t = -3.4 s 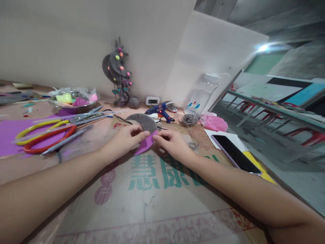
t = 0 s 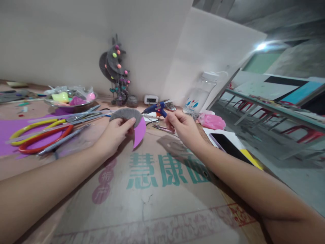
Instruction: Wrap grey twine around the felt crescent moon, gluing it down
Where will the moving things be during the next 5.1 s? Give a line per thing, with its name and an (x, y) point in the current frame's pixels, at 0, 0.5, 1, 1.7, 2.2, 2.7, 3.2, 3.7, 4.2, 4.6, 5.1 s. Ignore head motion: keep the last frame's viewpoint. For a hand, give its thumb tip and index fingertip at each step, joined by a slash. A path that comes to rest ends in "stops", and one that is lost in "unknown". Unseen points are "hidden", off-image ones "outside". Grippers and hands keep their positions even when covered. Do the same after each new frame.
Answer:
purple felt crescent partly wrapped in grey twine: (138, 124) (147, 133) (149, 137) stops
small metal thread snips: (164, 129) (160, 127) (170, 139) (168, 135) (176, 107) (155, 139) (155, 141) stops
left hand: (138, 119)/(134, 128) (144, 127)/(137, 140) (147, 130)/(138, 143) stops
right hand: (167, 114)/(164, 123) (164, 130)/(160, 124) (179, 118)/(171, 116) (175, 138)/(170, 138) (181, 108)/(175, 107) (163, 138)/(152, 129) (160, 140)/(156, 138) (159, 142)/(156, 139) (159, 141)/(155, 140) (161, 139)/(157, 138) (159, 141)/(156, 139)

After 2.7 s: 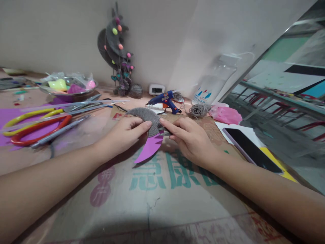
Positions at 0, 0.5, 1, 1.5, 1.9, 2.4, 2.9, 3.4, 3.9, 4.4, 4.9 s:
purple felt crescent partly wrapped in grey twine: (155, 131) (156, 131) (156, 132) (156, 132) (156, 131) (156, 131) (156, 131) (156, 130) (157, 128) (159, 127) (160, 126)
small metal thread snips: (166, 133) (165, 135) (164, 137) (164, 138) (165, 134) (165, 137) (164, 138) (169, 133) (180, 135) (181, 134) (182, 129)
left hand: (153, 122)/(143, 137) (153, 124)/(142, 139) (154, 124)/(142, 139) (154, 125)/(143, 140) (153, 124)/(143, 139) (154, 123)/(142, 138) (154, 124)/(143, 138) (153, 123)/(142, 138) (153, 119)/(146, 135) (157, 130)/(147, 138) (156, 124)/(150, 134)
right hand: (172, 132)/(160, 121) (169, 134)/(164, 132) (167, 136)/(164, 133) (168, 136)/(162, 134) (171, 133)/(166, 132) (168, 136)/(164, 133) (168, 136)/(163, 134) (173, 134)/(166, 130) (165, 136)/(161, 137) (162, 132)/(164, 142) (164, 129)/(168, 137)

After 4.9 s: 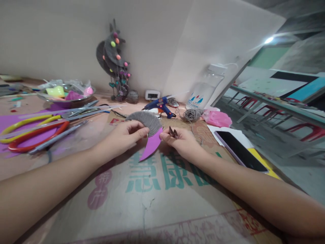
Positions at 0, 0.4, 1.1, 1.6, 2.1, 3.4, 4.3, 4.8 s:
purple felt crescent partly wrapped in grey twine: (154, 130) (154, 129) (151, 131) (151, 131) (152, 131) (154, 132) (152, 132) (154, 141)
small metal thread snips: (173, 134) (172, 134) (168, 138) (168, 138) (168, 136) (166, 165) (169, 137) (171, 122)
left hand: (150, 129)/(146, 138) (152, 130)/(145, 140) (149, 124)/(144, 136) (148, 126)/(144, 135) (149, 126)/(144, 136) (150, 130)/(147, 134) (146, 124)/(144, 134) (147, 130)/(144, 139)
right hand: (158, 134)/(162, 141) (157, 134)/(161, 141) (154, 138)/(158, 145) (154, 137)/(158, 144) (154, 137)/(160, 144) (163, 152)/(156, 150) (155, 137)/(163, 147) (173, 126)/(167, 122)

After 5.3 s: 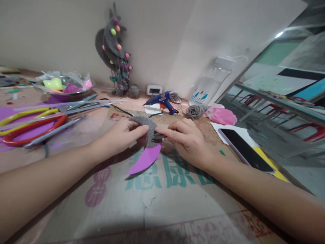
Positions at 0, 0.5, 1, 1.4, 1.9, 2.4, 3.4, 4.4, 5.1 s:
small metal thread snips: (160, 136) (160, 138) (160, 139) (160, 140) (159, 139) (158, 139) (160, 136) (176, 129) (177, 129)
left hand: (149, 128)/(145, 142) (150, 129)/(145, 144) (150, 131)/(144, 145) (149, 130)/(143, 145) (150, 129)/(144, 144) (151, 128)/(144, 144) (151, 128)/(144, 144) (156, 132)/(148, 141) (152, 124)/(146, 138)
right hand: (169, 134)/(157, 130) (164, 137)/(159, 135) (164, 138)/(159, 137) (164, 139)/(158, 137) (163, 139)/(158, 136) (163, 139)/(157, 136) (165, 137)/(159, 133) (161, 128)/(164, 137) (159, 130)/(164, 137)

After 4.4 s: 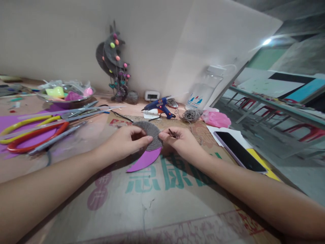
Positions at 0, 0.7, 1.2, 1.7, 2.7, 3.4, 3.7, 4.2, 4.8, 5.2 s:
purple felt crescent partly wrapped in grey twine: (154, 142) (152, 144) (152, 144) (152, 144) (150, 149) (149, 152) stops
small metal thread snips: (172, 134) (173, 134) (173, 135) (173, 135) (157, 142) (157, 142) (156, 143) (155, 145) stops
left hand: (154, 137)/(146, 146) (150, 129)/(144, 143) (149, 128)/(145, 142) (147, 127)/(145, 140) (148, 130)/(142, 144) (149, 133)/(143, 146) (148, 135)/(142, 148) stops
right hand: (158, 133)/(162, 141) (157, 135)/(161, 141) (157, 136)/(160, 141) (157, 137)/(159, 142) (161, 144)/(159, 138) (160, 142)/(160, 141) (159, 145)/(160, 142) (158, 148)/(160, 145) (159, 146)/(160, 143) (159, 148)/(163, 148)

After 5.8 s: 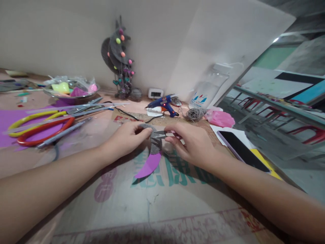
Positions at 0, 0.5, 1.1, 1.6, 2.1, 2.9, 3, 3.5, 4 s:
purple felt crescent partly wrapped in grey twine: (155, 147) (155, 148) (153, 150) (154, 150) (154, 149) (161, 135) (161, 135) (163, 142) (155, 149)
small metal thread snips: (164, 134) (162, 139) (159, 142) (161, 141) (159, 143) (180, 127) (179, 127) (176, 126) (178, 121)
left hand: (152, 130)/(148, 143) (152, 131)/(147, 144) (150, 134)/(148, 145) (150, 133)/(148, 144) (150, 133)/(147, 145) (155, 125)/(151, 134) (157, 130)/(151, 139) (154, 123)/(155, 110) (161, 121)/(155, 130)
right hand: (167, 138)/(166, 133) (165, 140)/(165, 138) (163, 144)/(165, 143) (165, 143)/(165, 142) (163, 144)/(167, 144) (164, 129)/(167, 135) (164, 129)/(166, 135) (165, 132)/(174, 140) (171, 123)/(167, 122)

